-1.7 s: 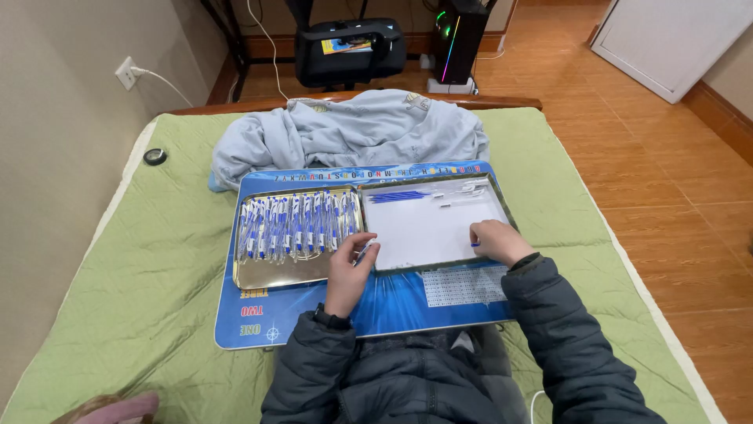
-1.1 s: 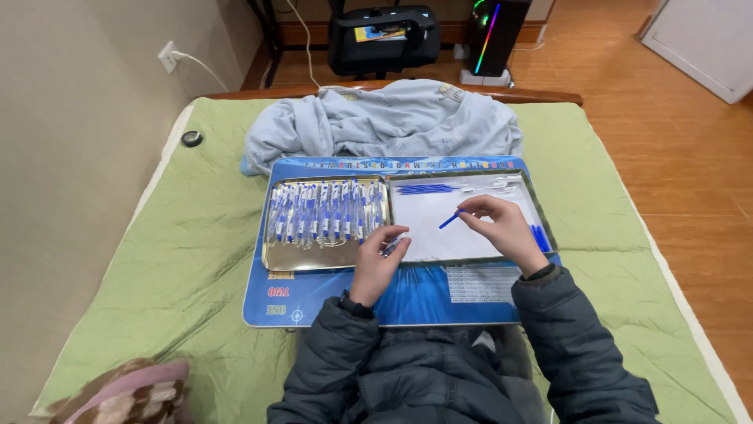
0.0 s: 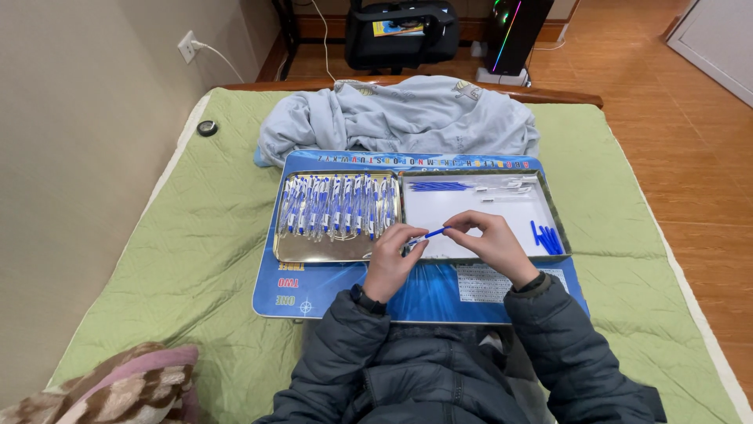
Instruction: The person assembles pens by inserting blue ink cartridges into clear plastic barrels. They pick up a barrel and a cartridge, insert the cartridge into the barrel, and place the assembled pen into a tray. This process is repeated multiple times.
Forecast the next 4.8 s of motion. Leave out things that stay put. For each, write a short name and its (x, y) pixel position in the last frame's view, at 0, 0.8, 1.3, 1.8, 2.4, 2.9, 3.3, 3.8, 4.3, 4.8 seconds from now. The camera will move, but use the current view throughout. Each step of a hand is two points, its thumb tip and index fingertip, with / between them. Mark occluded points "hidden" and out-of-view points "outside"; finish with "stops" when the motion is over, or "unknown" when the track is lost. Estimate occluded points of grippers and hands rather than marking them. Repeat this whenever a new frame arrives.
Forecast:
clear plastic pen barrel with blue refill: (412, 243) (419, 217) (412, 228) (404, 229) (391, 227) (393, 227) (392, 227) (339, 205) (359, 196) hidden
blue pen plunger: (435, 232) (462, 217) (446, 226) (431, 228) (420, 225) (424, 226) (423, 227) (367, 194) hidden hidden
left hand: (424, 243)/(429, 232) (388, 222)/(388, 227) (399, 223)/(403, 223) (402, 224)/(409, 222) (397, 222)/(402, 221) (401, 223)/(405, 222) (404, 223)/(408, 223) (348, 198)/(351, 199) (378, 189)/(375, 186) (383, 196)/(371, 174)
right hand: (446, 233)/(444, 224) (468, 220)/(469, 212) (454, 229)/(453, 221) (445, 232)/(444, 218) (448, 240)/(451, 210) (437, 253)/(432, 225) (437, 255)/(430, 227) (447, 251)/(440, 232) (442, 255)/(431, 240) (437, 255)/(423, 246)

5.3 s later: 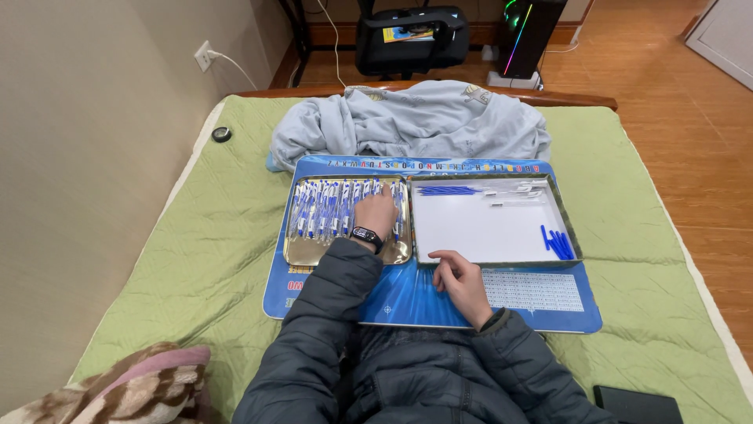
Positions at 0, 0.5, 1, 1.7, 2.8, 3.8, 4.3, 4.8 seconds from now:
left hand: (392, 208)/(384, 187) (390, 204)/(384, 188) (370, 193)/(369, 183) (389, 218)/(386, 214) (404, 239)/(395, 205) (398, 242)/(394, 208) (390, 245)/(385, 207) (388, 240)/(390, 208)

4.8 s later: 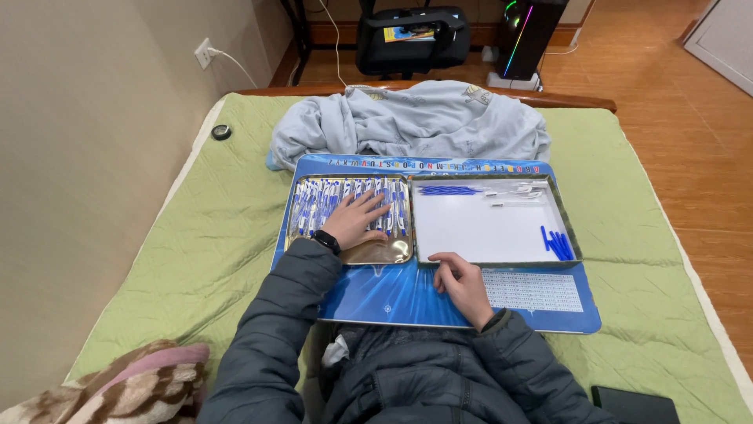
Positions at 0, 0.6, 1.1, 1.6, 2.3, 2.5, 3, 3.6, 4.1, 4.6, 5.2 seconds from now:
clear plastic pen barrel with white clip: (516, 204) (516, 204) (516, 204) (516, 204) (516, 204) (510, 207) (496, 214) (425, 220) (406, 220) (411, 223) (412, 223)
left hand: (388, 239)/(390, 207) (344, 245)/(341, 194) (341, 236)/(338, 194) (350, 235)/(346, 195) (362, 238)/(360, 193) (377, 241)/(373, 196) (430, 255)/(431, 216) (429, 226)/(431, 210) (411, 224)/(413, 214) (414, 229)/(416, 219) (413, 229)/(416, 220)
right hand: (443, 265)/(428, 259) (442, 265)/(427, 259) (441, 266)/(426, 261) (440, 266)/(425, 261) (495, 204)/(495, 200) (509, 212)/(508, 207) (494, 217)/(494, 210) (428, 228)/(426, 214) (413, 256)/(414, 243) (413, 258)/(416, 247) (419, 252)/(421, 242)

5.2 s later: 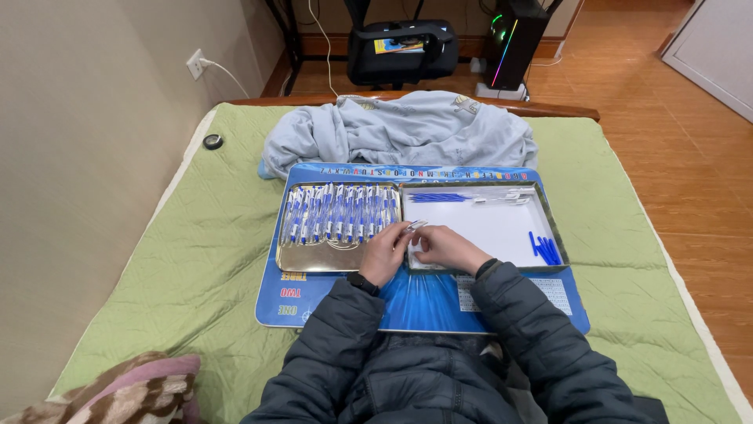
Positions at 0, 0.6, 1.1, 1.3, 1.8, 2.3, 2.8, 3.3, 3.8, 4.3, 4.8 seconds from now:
thin blue ink cartridge: hidden hidden hidden hidden hidden hidden hidden (453, 195) (448, 205) stops
left hand: (409, 235)/(412, 226) (413, 236)/(414, 227) (415, 235)/(415, 225) (416, 236)/(416, 228) (421, 238)/(420, 230) (417, 234)/(419, 226) (410, 228)/(408, 219) (411, 228)/(410, 217) (409, 227)/(409, 218) (410, 232)/(417, 210) (411, 230)/(412, 217)
right hand: (415, 257)/(416, 248) (420, 257)/(419, 253) (430, 250)/(430, 243) (437, 238)/(432, 228) (442, 225)/(437, 217) (438, 222)/(435, 216) (494, 190)/(492, 189) (456, 202)/(457, 198) (448, 212)/(452, 206) (452, 217)/(444, 205) (452, 209)/(450, 199)

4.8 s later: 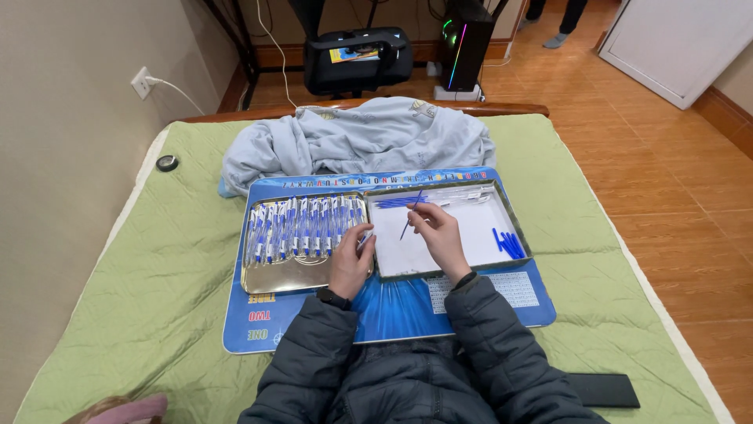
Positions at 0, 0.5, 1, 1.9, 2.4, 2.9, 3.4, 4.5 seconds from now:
clear plastic pen barrel with white clip: (364, 241) (368, 250) (365, 248) (365, 248) (364, 240) (365, 234) (372, 241) (380, 244)
thin blue ink cartridge: (411, 216) (402, 223) (402, 222) (397, 224) (366, 236) (369, 231) hidden hidden
blue pen plunger: hidden hidden hidden hidden hidden (501, 244) (429, 223) (398, 234)
left hand: (373, 239)/(373, 226) (385, 246)/(384, 242) (382, 242)/(377, 237) (381, 243)/(376, 238) (373, 238)/(368, 223) (368, 240)/(366, 221) (376, 242)/(382, 223) (392, 243)/(392, 238)
right hand: (410, 214)/(408, 205) (406, 221)/(407, 210) (414, 216)/(415, 209) (408, 219)/(408, 212) (439, 202)/(440, 189) (494, 233)/(501, 227) (431, 217)/(431, 210) (406, 231)/(405, 224)

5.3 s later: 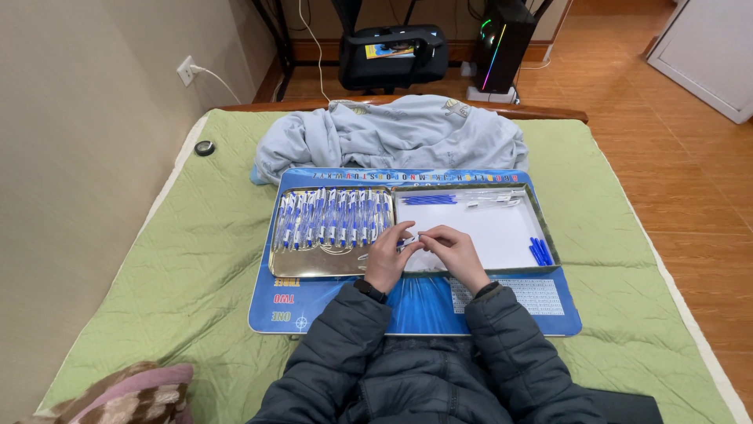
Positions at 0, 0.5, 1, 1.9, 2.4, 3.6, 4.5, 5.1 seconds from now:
clear plastic pen barrel with white clip: (406, 241) (409, 235) (410, 232) (381, 225) (288, 216) hidden hidden hidden
blue pen plunger: (427, 232) (429, 233) (427, 226) (398, 213) hidden hidden hidden hidden
clear plastic pen barrel with white clip: hidden hidden hidden hidden hidden (492, 188) (420, 209) (410, 208)
left hand: (421, 244)/(412, 225) (410, 238)/(414, 232) (413, 236)/(415, 224) (389, 227)/(392, 217) (299, 210)/(284, 204) (414, 247)/(417, 245) (410, 240)/(404, 221) (398, 233)/(392, 220)
right hand: (421, 238)/(418, 234) (438, 226)/(425, 222) (448, 218)/(429, 218) (449, 217)/(431, 215) (439, 224)/(427, 222) (490, 207)/(487, 196) (413, 228)/(414, 220) (403, 270)/(403, 258)

